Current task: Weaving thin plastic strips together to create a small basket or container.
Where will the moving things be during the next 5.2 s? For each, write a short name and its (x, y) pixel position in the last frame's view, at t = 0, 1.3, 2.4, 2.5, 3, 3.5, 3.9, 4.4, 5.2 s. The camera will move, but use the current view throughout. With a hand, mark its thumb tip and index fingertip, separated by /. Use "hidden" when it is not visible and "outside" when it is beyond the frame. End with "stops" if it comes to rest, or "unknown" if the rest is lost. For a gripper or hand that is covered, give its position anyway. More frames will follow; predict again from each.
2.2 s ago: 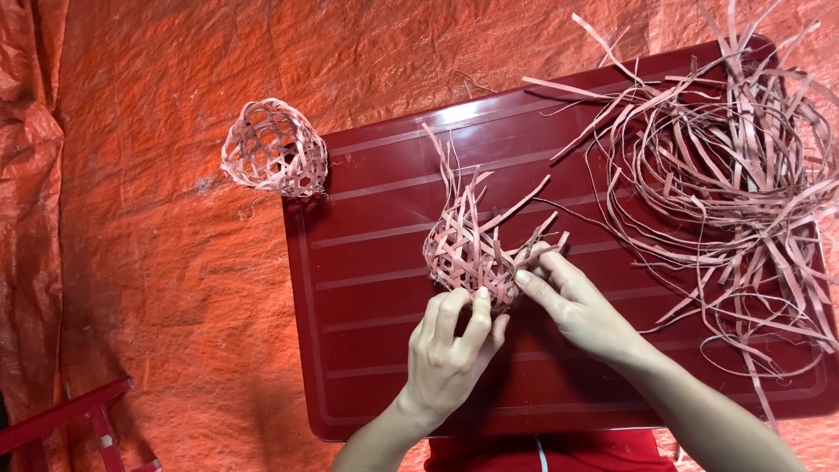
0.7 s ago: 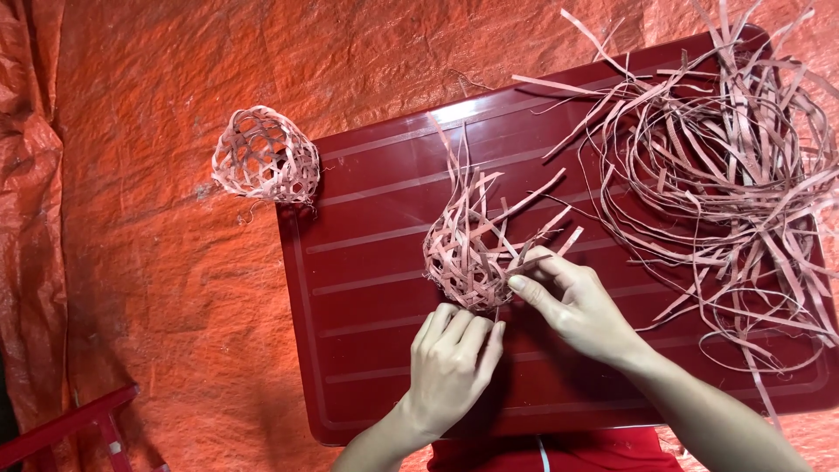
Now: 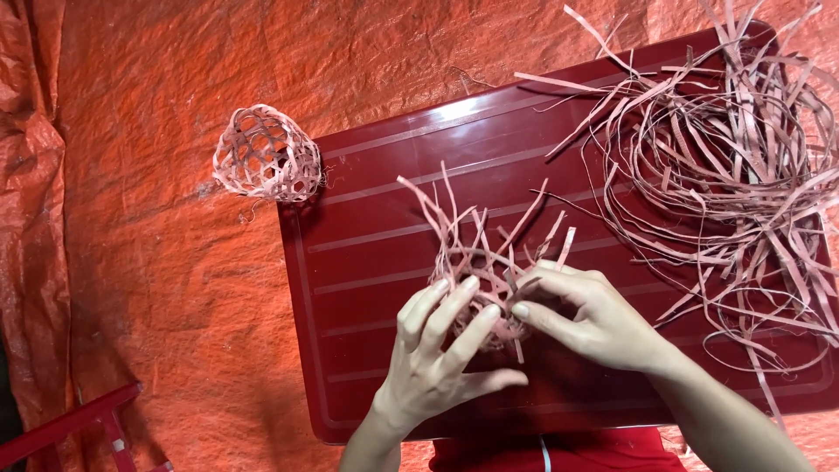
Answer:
partly woven pink basket with loose strip ends: (481, 294) (492, 309) (490, 323) (491, 323) (490, 325) (490, 321) (501, 322) (518, 327) (508, 321)
left hand: (530, 376)/(491, 313) (513, 335)/(512, 308) (497, 336)/(481, 326) (494, 334)/(481, 327) (494, 334)/(484, 329) (488, 326)/(479, 324) (493, 330)/(486, 330) (498, 325)/(494, 324) (538, 381)/(510, 314)
right hand: (518, 312)/(508, 301) (519, 320)/(519, 311) (509, 342)/(512, 331) (509, 344)/(507, 329) (520, 322)/(516, 318) (520, 302)/(505, 295) (527, 310)/(508, 297) (528, 297)/(524, 292) (528, 292)/(527, 289)

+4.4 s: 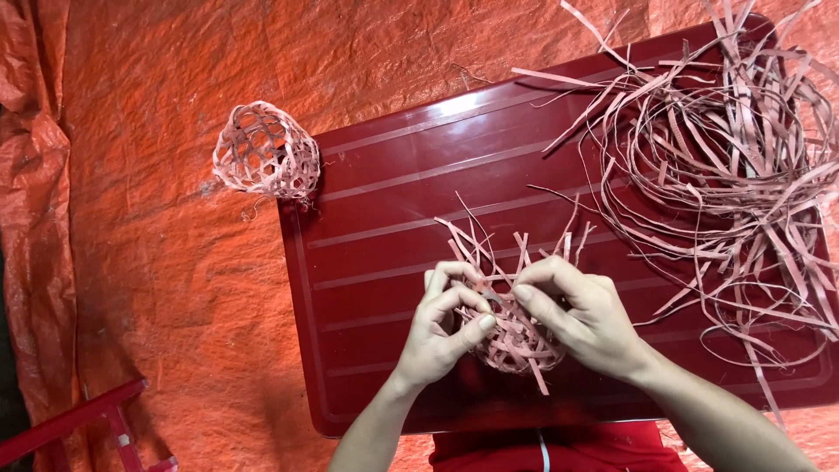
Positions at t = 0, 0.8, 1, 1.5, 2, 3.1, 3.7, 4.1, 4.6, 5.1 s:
partly woven pink basket with loose strip ends: (511, 323) (502, 317) (502, 316) (488, 300) (475, 287) (473, 272) (473, 271) (468, 265) (476, 258) (479, 280)
left hand: (491, 320)/(487, 319) (530, 376)/(503, 310) (517, 350)/(503, 313) (504, 331)/(500, 293) (493, 323)/(481, 281) (487, 330)/(501, 323) (496, 319)/(488, 313) (498, 310)/(486, 305) (515, 327)/(486, 297) (507, 324)/(492, 300)
right hand: (522, 293)/(518, 287) (521, 288)/(520, 285) (523, 286)/(519, 281) (522, 286)/(516, 280) (516, 308)/(502, 291) (513, 323)/(535, 327) (512, 318)/(507, 321) (505, 309)/(496, 306) (511, 291)/(503, 290) (512, 293)/(519, 306)

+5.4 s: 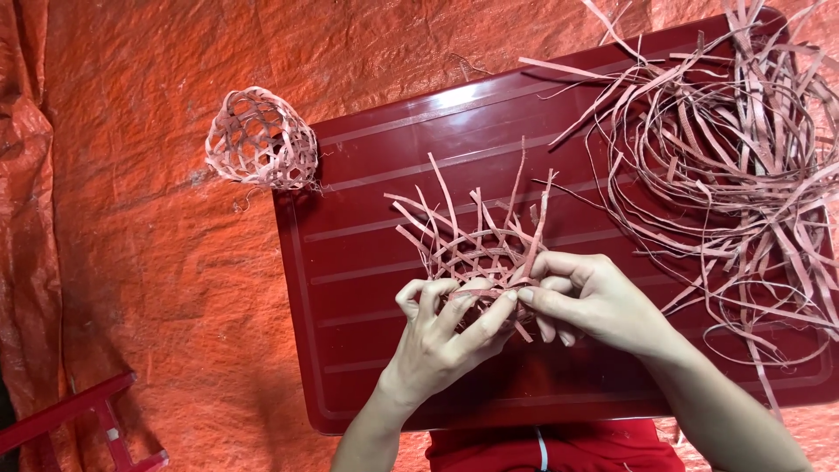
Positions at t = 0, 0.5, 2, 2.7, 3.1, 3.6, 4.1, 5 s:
partly woven pink basket with loose strip ends: (482, 278) (494, 277) (515, 304) stops
left hand: (513, 316)/(511, 297) (525, 367)/(440, 290) (507, 328)/(513, 314) (511, 322)/(507, 315) (514, 331)/(515, 321) (531, 327)/(504, 293) (513, 314)/(517, 299) (524, 320)/(536, 309)
right hand: (520, 294)/(523, 304) (539, 280)/(540, 293) (542, 325)/(528, 309) (540, 334)/(525, 312) (532, 335)/(525, 312) (549, 313)/(536, 288) (551, 315)/(536, 295) (561, 317)/(545, 299)

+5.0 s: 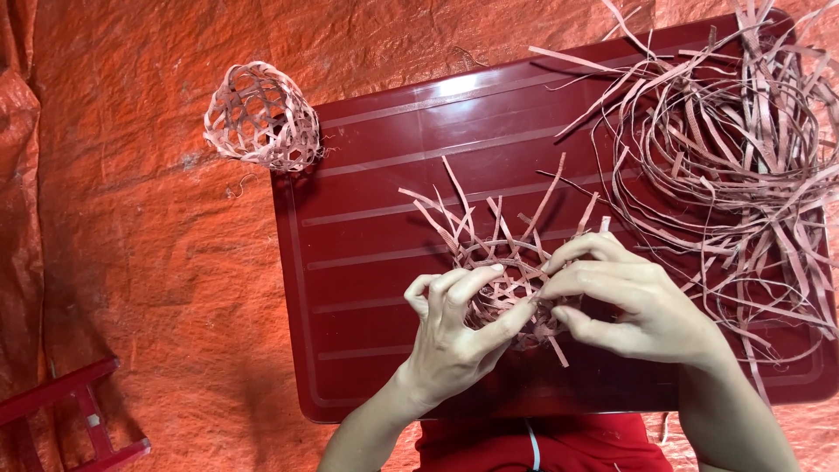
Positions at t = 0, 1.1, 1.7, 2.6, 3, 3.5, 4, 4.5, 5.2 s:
partly woven pink basket with loose strip ends: (511, 292) (510, 292) (505, 293) (507, 295) (509, 296) (511, 296) (506, 290) (504, 283) (499, 270)
left hand: (519, 315)/(532, 304) (508, 310)/(502, 304) (509, 310)/(501, 301) (514, 316)/(509, 309) (512, 315)/(502, 312) (512, 317)/(503, 315) (510, 317)/(499, 316) (523, 326)/(498, 311) (513, 309)/(495, 305)
right hand: (557, 312)/(541, 295) (541, 302)/(521, 281) (523, 310)/(514, 274) (535, 302)/(537, 299) (577, 320)/(518, 296) (590, 327)/(521, 311) (548, 327)/(522, 313) (536, 327)/(522, 315) (533, 328)/(510, 305)

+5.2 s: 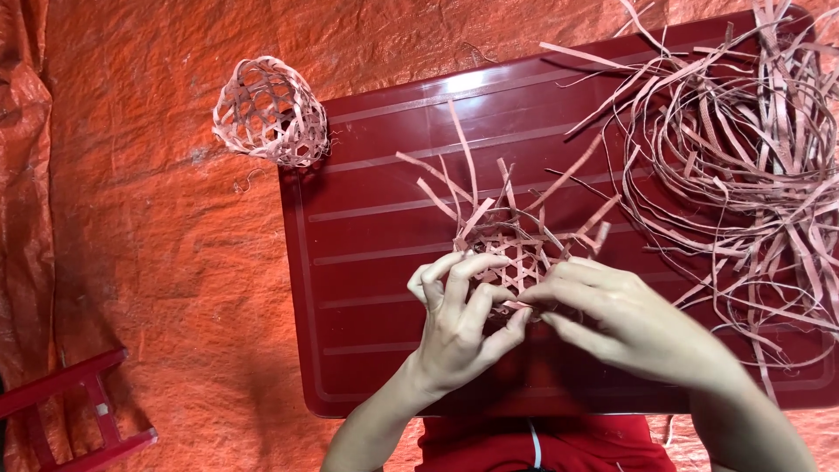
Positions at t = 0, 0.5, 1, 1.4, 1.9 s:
left hand: (525, 306)/(506, 301) (523, 301)/(504, 294) (522, 299)/(510, 286) (497, 306)/(480, 269) (502, 290)/(495, 272)
right hand: (545, 325)/(522, 302) (552, 309)/(520, 292) (535, 295)/(519, 290) (558, 279)/(547, 268) (554, 292)/(531, 258)

